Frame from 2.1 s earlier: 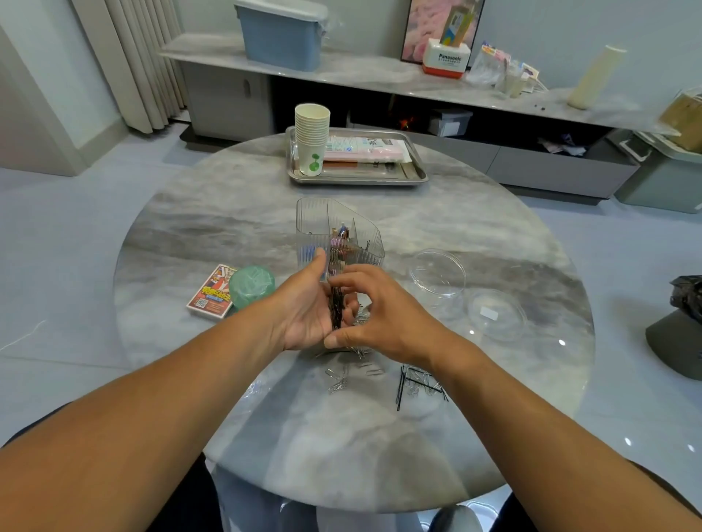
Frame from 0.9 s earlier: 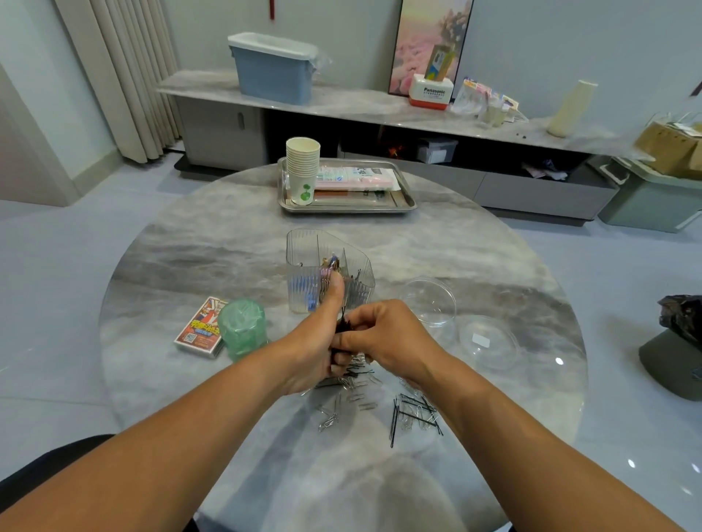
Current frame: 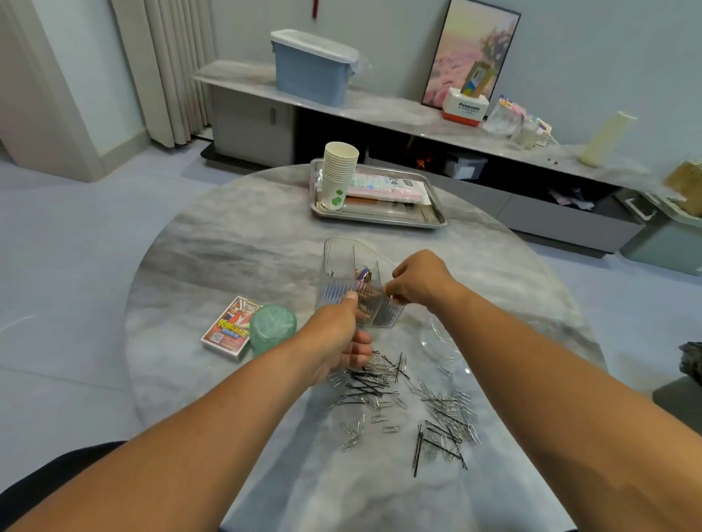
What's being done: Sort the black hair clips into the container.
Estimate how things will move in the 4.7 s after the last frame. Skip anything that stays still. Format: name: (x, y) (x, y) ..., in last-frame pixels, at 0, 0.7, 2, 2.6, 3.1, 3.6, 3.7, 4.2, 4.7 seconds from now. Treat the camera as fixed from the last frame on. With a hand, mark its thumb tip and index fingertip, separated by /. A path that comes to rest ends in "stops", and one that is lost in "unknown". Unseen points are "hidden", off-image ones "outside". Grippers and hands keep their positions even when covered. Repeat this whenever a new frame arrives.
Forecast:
second bunch of black hair clips: (369, 383) (369, 383) (369, 383) (369, 383) (369, 383) (381, 357) (382, 355) (395, 352) (392, 352)
left hand: (352, 294)/(366, 319) (356, 370)/(360, 361) (362, 356)/(357, 356) (357, 371)/(357, 373) (344, 386)/(347, 385) (377, 370)/(364, 379) (378, 370)/(371, 375) (397, 368)/(398, 368) (389, 372)/(398, 368)
right hand: (386, 295)/(394, 293) (406, 383)/(395, 375) (458, 393)/(450, 388) (438, 397)/(436, 402) (442, 389)/(446, 390) (456, 390)/(457, 392) (454, 390)/(456, 394) (411, 355)/(412, 357) (399, 356)/(406, 358)

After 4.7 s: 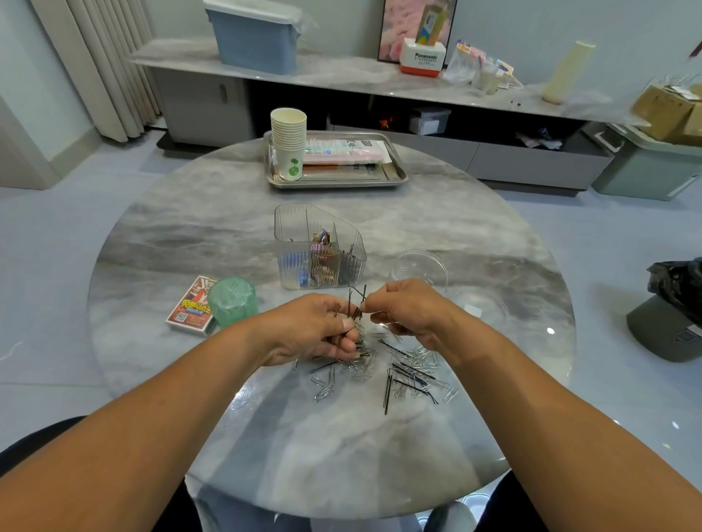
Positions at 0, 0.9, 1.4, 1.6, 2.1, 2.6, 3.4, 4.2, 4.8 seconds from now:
second bunch of black hair clips: (354, 306) (315, 283) (330, 330) (329, 331) (321, 294) (327, 296) (303, 300) (300, 309) (298, 311)
left hand: (352, 325)/(361, 320) (328, 301)/(323, 302) (326, 361)/(325, 348) (327, 354)/(326, 349) (342, 307)/(334, 312) (346, 309)/(340, 313) (329, 286)/(314, 300) (287, 260)/(323, 300) (289, 259)/(321, 301)
right hand: (360, 308)/(367, 310) (356, 361)/(352, 341) (361, 350)/(355, 349) (358, 351)/(358, 351) (347, 327)/(359, 330) (344, 299)/(346, 300) (357, 342)/(360, 339) (334, 291)/(330, 295) (340, 329)/(339, 318)

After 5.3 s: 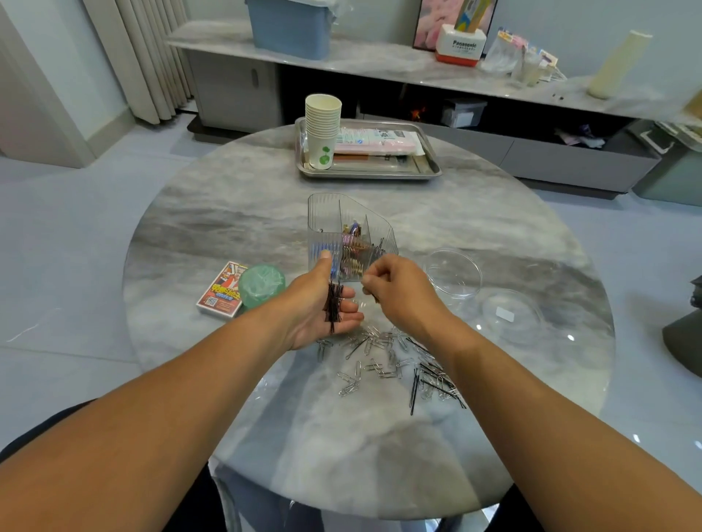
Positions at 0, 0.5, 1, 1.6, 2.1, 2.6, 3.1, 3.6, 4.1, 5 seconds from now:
second bunch of black hair clips: (333, 304) (338, 318) (358, 327) (365, 330) (363, 305) (378, 312) (379, 328) (361, 308) (345, 306) (346, 317)
left hand: (327, 251)/(358, 295) (371, 296)/(358, 312) (344, 348)/(342, 343) (345, 338)/(343, 338) (364, 319)/(354, 323) (391, 309)/(384, 316) (383, 264)/(412, 332) (373, 269)/(374, 303) (358, 284)/(352, 300) (363, 279)/(371, 305)
right hand: (366, 277)/(366, 283) (436, 341)/(432, 339) (427, 340)/(430, 338) (455, 385)/(459, 376) (458, 353)/(451, 356) (411, 308)/(410, 308) (392, 304)/(391, 306) (417, 314)/(419, 312) (445, 354)/(446, 352) (466, 389)/(463, 379)

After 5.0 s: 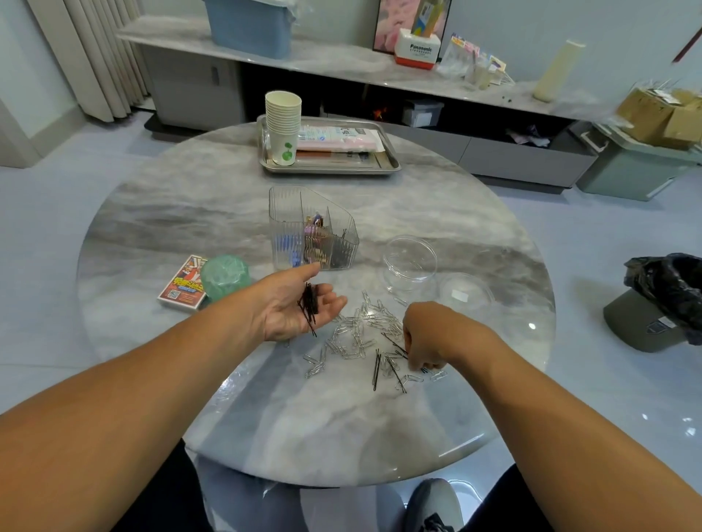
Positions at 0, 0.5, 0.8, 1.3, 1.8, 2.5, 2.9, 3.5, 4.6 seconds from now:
second bunch of black hair clips: (309, 303) (316, 308) (325, 315) (319, 310) (313, 308) (314, 301) (293, 335) (308, 331) (339, 333)
left hand: (325, 266)/(333, 290) (313, 260)/(344, 303) (324, 265)/(359, 317) (321, 270)/(340, 303) (318, 263)/(339, 297) (345, 328)/(324, 321) (293, 365)/(289, 355) (304, 340)/(290, 347) (343, 296)/(336, 318)
right hand: (424, 364)/(421, 355) (393, 331)/(402, 336) (338, 317)/(346, 321) (405, 334)/(398, 329) (374, 317)/(388, 320) (399, 377)/(409, 360) (396, 347)/(399, 347) (394, 376)/(395, 367) (335, 329)/(343, 326)

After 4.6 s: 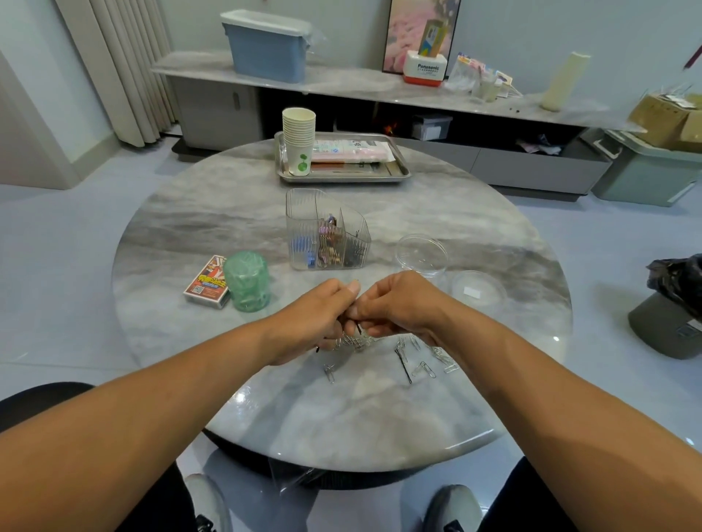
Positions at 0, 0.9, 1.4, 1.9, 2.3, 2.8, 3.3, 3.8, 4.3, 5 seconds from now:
second bunch of black hair clips: (353, 321) (317, 307) (334, 313) (335, 291) (342, 301) (354, 290) (346, 285) (347, 247) (364, 227) (356, 250)
pile of silver hair clips: (367, 341) (367, 341) (367, 341) (367, 341) (367, 341) (367, 341) (367, 341) (367, 341) (367, 341) (382, 316)
left hand: (356, 286)/(350, 307) (322, 283)/(328, 289) (335, 260)/(358, 297) (347, 247)/(357, 262) (364, 275)/(363, 284) (369, 318)/(358, 255) (369, 316)/(350, 235) (368, 286)/(357, 248) (310, 293)/(321, 271) (365, 321)/(352, 287)
right hand: (349, 318)/(357, 315) (394, 350)/(402, 354) (333, 298)/(340, 304) (326, 325)/(330, 229) (325, 327)/(328, 249) (339, 277)/(342, 288) (342, 279)/(343, 273) (356, 238)/(364, 232) (355, 226)/(353, 229) (371, 220)/(357, 201)

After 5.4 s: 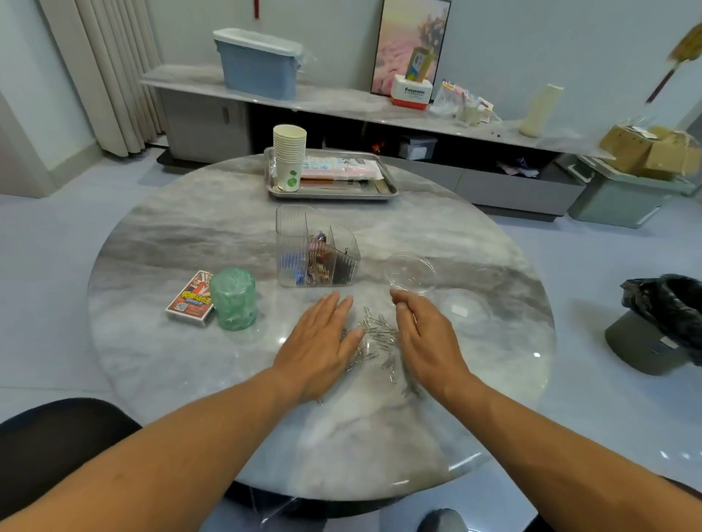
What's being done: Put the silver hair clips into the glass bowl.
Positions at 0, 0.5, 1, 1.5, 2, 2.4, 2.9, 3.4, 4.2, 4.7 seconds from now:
pile of silver hair clips: (378, 342) (407, 343) (388, 355) (384, 366) (384, 366) (384, 366) (371, 333) (371, 324) (296, 317) (304, 311)
clear glass bowl: (409, 277) (409, 277) (409, 277) (417, 272) (365, 297) (309, 325) (320, 314) (325, 310) (309, 302) (301, 299)
left hand: (362, 328)/(351, 295) (391, 338)/(402, 318) (357, 333)/(347, 306) (362, 303)/(354, 280) (378, 336)/(335, 250) (335, 345)/(293, 273) (341, 344)/(294, 275) (340, 342)/(299, 274) (331, 337)/(288, 273) (328, 321)/(267, 269)
right hand: (403, 303)/(390, 289) (418, 332)/(414, 320) (403, 322)/(396, 309) (415, 297)/(415, 270) (364, 307)/(358, 299) (367, 327)/(383, 301) (357, 329)/(368, 328) (380, 277)/(384, 307) (300, 295)/(300, 314) (389, 316)/(387, 304)

